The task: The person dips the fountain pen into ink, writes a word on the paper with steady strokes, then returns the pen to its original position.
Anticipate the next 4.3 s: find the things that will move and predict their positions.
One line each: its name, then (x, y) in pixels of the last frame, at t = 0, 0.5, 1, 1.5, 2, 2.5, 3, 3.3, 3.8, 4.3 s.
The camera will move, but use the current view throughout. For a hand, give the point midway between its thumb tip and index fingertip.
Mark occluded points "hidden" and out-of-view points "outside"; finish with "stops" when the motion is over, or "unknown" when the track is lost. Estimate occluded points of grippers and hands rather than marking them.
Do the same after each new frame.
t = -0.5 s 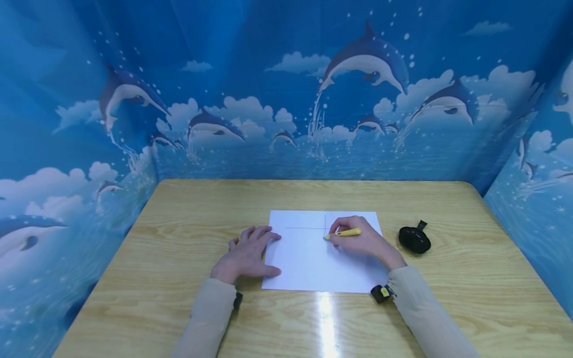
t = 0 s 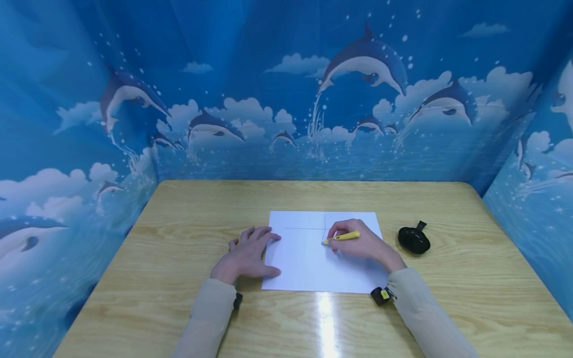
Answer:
yellow fountain pen: (342, 238) (341, 240) (340, 244) (338, 247) (336, 250) (332, 253) (328, 257) (324, 259) (325, 259) (344, 237)
right hand: (328, 243) (327, 247) (325, 251) (323, 254) (321, 257) (318, 261) (314, 266) (310, 268) (311, 267) (327, 240)

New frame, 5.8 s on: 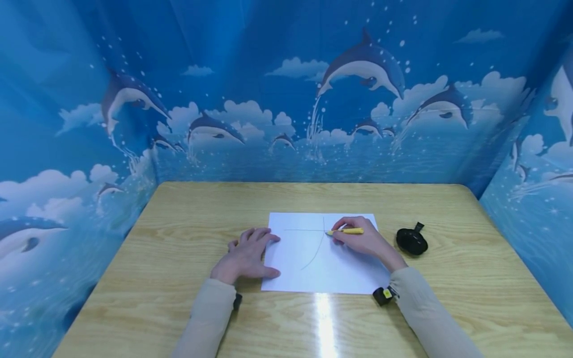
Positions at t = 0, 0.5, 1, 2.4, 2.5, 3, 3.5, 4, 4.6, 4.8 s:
yellow fountain pen: (346, 232) (348, 234) (351, 239) (362, 252) (363, 253) (366, 254) (368, 257) (395, 235) (414, 227) (407, 229)
right hand: (332, 233) (335, 238) (338, 244) (350, 260) (351, 261) (352, 263) (354, 263) (374, 234) (400, 223) (404, 223)

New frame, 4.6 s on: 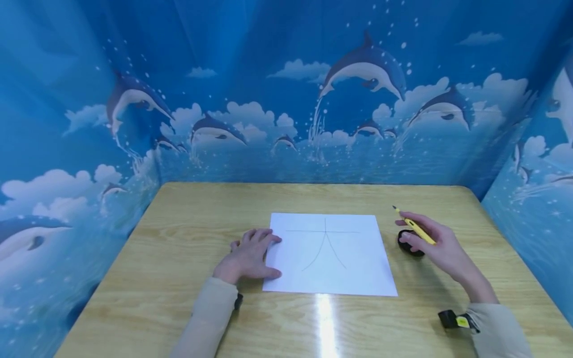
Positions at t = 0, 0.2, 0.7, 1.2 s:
right hand: (401, 223) (405, 224) (415, 225) unknown

